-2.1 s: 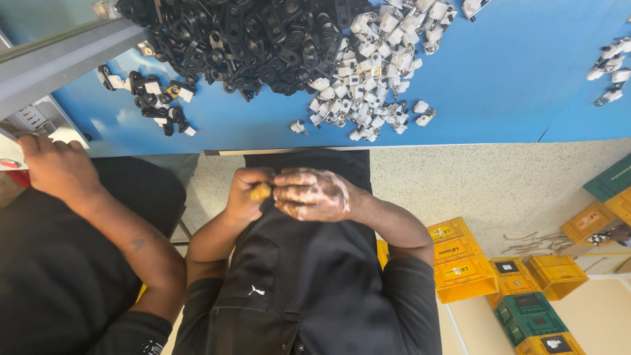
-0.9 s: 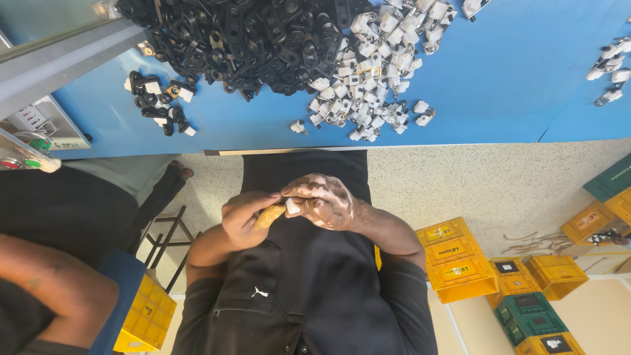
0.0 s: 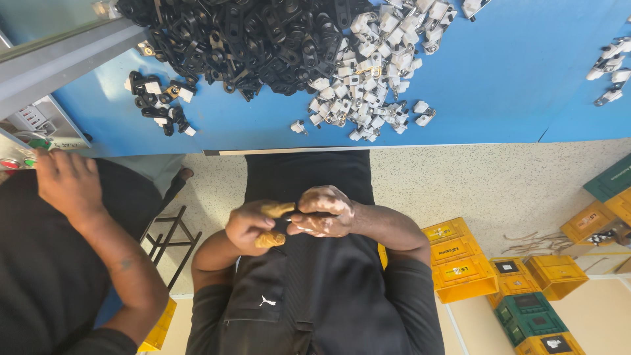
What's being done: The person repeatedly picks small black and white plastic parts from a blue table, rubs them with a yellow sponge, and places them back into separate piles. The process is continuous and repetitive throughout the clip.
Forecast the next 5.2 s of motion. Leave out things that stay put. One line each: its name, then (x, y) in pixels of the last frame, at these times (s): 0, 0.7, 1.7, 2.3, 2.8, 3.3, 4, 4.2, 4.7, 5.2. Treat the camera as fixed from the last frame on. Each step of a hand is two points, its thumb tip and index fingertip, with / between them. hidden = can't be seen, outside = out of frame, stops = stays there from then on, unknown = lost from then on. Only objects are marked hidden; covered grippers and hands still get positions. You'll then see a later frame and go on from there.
white plastic block with metal clip: (291, 220) (280, 237) hidden hidden hidden hidden hidden hidden hidden hidden
black oval plastic part: (288, 214) (274, 231) hidden hidden hidden hidden hidden hidden hidden hidden
white plastic block with metal clip: (298, 127) (298, 127) (295, 128) (306, 165) (294, 166) hidden hidden hidden (289, 198) (297, 213)
black oval plastic part: hidden hidden hidden hidden (283, 160) (277, 159) (284, 191) (285, 194) (286, 185) (287, 202)
left hand: (282, 242)/(271, 224) (275, 233)/(259, 231) (163, 119)/(147, 111) (242, 102)/(229, 90) (275, 169)/(276, 157) (270, 169)/(273, 149) (278, 195)/(287, 183) (279, 200)/(288, 186) (277, 195)/(271, 179) (278, 209)/(273, 199)
right hand: (286, 228)/(302, 221) (273, 232)/(295, 231) (302, 138)/(291, 127) (304, 171)/(298, 159) (293, 173)/(294, 170) (288, 192)/(287, 187) (295, 205)/(296, 204) (296, 206)/(290, 202) (291, 206)/(298, 205) (293, 212)/(302, 205)

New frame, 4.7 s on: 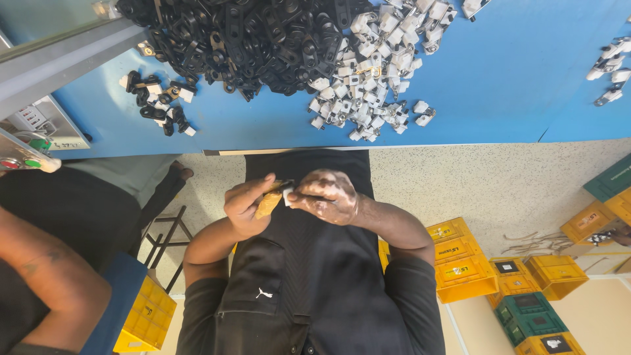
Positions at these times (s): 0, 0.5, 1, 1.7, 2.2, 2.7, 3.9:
white plastic block with metal clip: (289, 196) (296, 212) (292, 211) (284, 209) (284, 216) (282, 226) (263, 210)
black oval plastic part: (286, 184) (287, 201) (294, 199) (280, 203) (279, 207) (279, 216) (256, 202)
left hand: (276, 194)/(270, 178) (277, 208)/(273, 198) (287, 213)/(277, 195) (283, 222)/(265, 201) (281, 215)/(267, 211) (254, 228)/(239, 214) (255, 206)/(250, 202)
right hand: (291, 205)/(298, 204) (293, 211)/(302, 204) (293, 212)/(305, 203) (286, 211)/(304, 214) (281, 207)/(284, 198) (275, 224)/(287, 220) (266, 204)/(283, 208)

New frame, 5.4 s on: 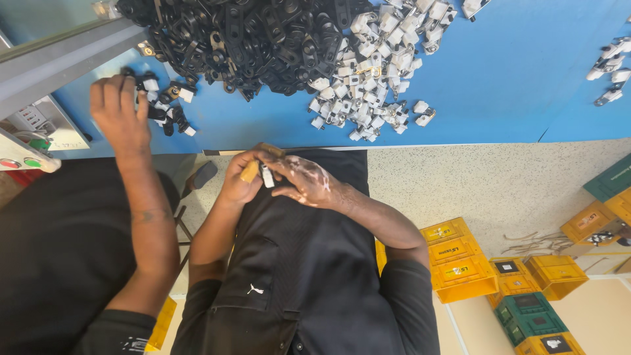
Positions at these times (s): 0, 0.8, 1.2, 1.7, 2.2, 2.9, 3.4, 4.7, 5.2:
white plastic block with metal clip: (267, 177) (137, 87) (137, 87) (137, 87) (137, 87) (137, 87) (137, 87) (137, 87) hidden
white plastic block with metal clip: (317, 122) (307, 145) (307, 187) (295, 210) (295, 203) (293, 198) (298, 207) (287, 208) (275, 218)
black oval plastic part: (248, 92) (248, 92) (279, 143) (281, 166) (288, 194) (290, 190) (293, 200) (275, 201) (270, 210)
left hand: (253, 162)/(267, 158) (249, 105)/(254, 96) (276, 141)/(269, 126) (265, 170)/(274, 154) (284, 195)/(296, 190) (288, 195)/(285, 191) (292, 215)/(281, 181) (269, 214)/(255, 208) (240, 171)/(224, 165)
right hand: (277, 198)/(266, 157) (314, 145)/(302, 138) (321, 187)/(308, 184) (299, 222)/(291, 201) (297, 207)/(302, 201) (300, 192)/(301, 190) (301, 206)/(299, 195) (275, 209)/(298, 201) (273, 212)/(292, 212)

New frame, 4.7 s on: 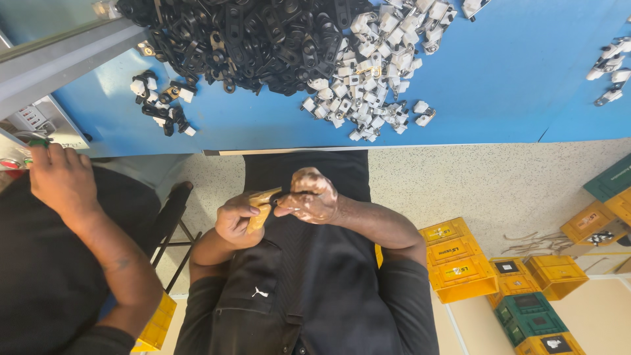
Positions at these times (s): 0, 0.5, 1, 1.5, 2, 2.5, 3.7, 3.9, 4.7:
white plastic block with metal clip: (287, 208) (275, 218) (273, 224) hidden hidden hidden hidden hidden hidden
black oval plastic part: (275, 200) (270, 210) (267, 213) (123, 82) hidden hidden hidden hidden hidden
white plastic block with metal clip: (321, 111) (321, 111) (321, 111) (321, 108) (300, 152) (297, 180) hidden hidden (279, 203)
black oval plastic part: hidden hidden hidden hidden (227, 86) (257, 144) (274, 192) (274, 198) (274, 192)
left hand: (268, 214)/(255, 208) (240, 171)/(224, 164) (262, 218)/(257, 203) (195, 120)/(181, 115) (230, 91)/(227, 87) (245, 145)/(245, 133) (270, 194)/(278, 189) (278, 200)/(277, 189) (272, 207)/(262, 184)
right hand: (275, 209)/(298, 200) (273, 212)/(292, 212) (270, 228)/(283, 212) (312, 127)/(310, 112) (298, 161)/(287, 151) (298, 185)/(294, 171) (287, 216)/(279, 209) (287, 213)/(276, 205) (282, 202)/(290, 203)

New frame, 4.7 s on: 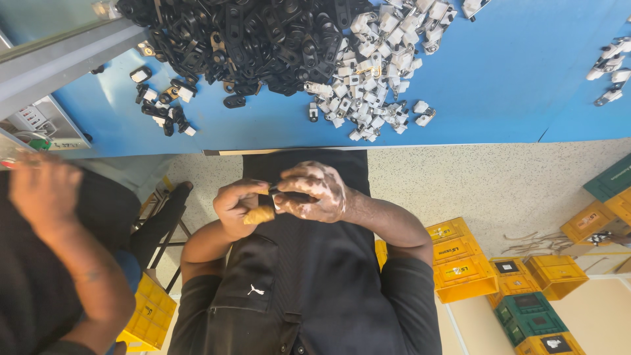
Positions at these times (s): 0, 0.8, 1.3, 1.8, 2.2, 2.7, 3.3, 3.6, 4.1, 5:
white plastic block with metal clip: (278, 202) (289, 202) (294, 205) (274, 216) (263, 215) (203, 135) hidden hidden hidden hidden
black oval plastic part: (273, 191) (279, 195) (275, 198) (265, 207) (254, 203) (190, 129) hidden hidden hidden hidden
white plastic block with metal clip: (314, 112) (314, 112) (314, 112) (314, 112) (314, 112) (305, 150) (297, 180) (290, 184) (288, 190) (282, 205)
black oval plastic part: (235, 102) (235, 102) (235, 102) (235, 102) (235, 102) (235, 102) (244, 128) (262, 151) (271, 185) (278, 194)
left hand: (272, 207)/(262, 184) (275, 206)/(264, 189) (262, 212)/(248, 204) (256, 202)/(243, 189) (157, 76)/(155, 60) (189, 132)/(182, 127) (249, 129)/(239, 129) (251, 153)/(261, 138) (258, 182)/(267, 169) (269, 200)/(264, 183)
right hand: (281, 202)/(289, 202) (286, 212)/(284, 192) (276, 212)/(281, 198) (278, 208)/(281, 201) (260, 207)/(264, 204) (296, 131)/(289, 113) (310, 195)/(304, 183) (297, 191)/(281, 174) (287, 183)/(281, 177) (285, 208)/(291, 205)

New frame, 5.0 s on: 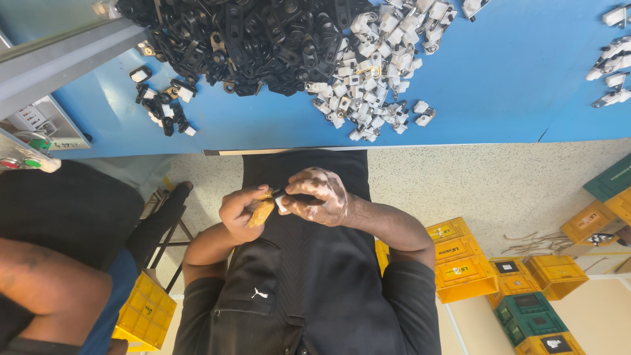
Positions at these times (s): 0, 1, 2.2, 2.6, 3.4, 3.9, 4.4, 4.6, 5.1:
white plastic block with metal clip: (282, 204) (293, 201) (220, 140) hidden hidden hidden hidden hidden hidden
black oval plastic part: (278, 193) (283, 190) (211, 136) hidden hidden hidden hidden hidden hidden
white plastic block with metal clip: (321, 106) (321, 106) (321, 106) (320, 103) (305, 194) (279, 191) (277, 198) (276, 201) (281, 205)
black oval plastic part: hidden hidden hidden hidden (264, 156) (271, 200) (270, 194) stops
left hand: (269, 200)/(264, 182) (265, 201)/(257, 192) (218, 146)/(208, 142) (244, 98)/(233, 84) (259, 171)/(254, 154) (266, 189)/(275, 181) (271, 197)/(267, 189) (272, 200)/(270, 194) (271, 207)/(258, 193)
right hand: (285, 207)/(291, 204) (282, 201)/(296, 191) (304, 142)/(298, 131) (315, 116)/(313, 103) (303, 204)/(301, 187) (285, 195)/(279, 190) (281, 202)/(275, 195) (277, 198)/(285, 191) (282, 207)/(288, 201)

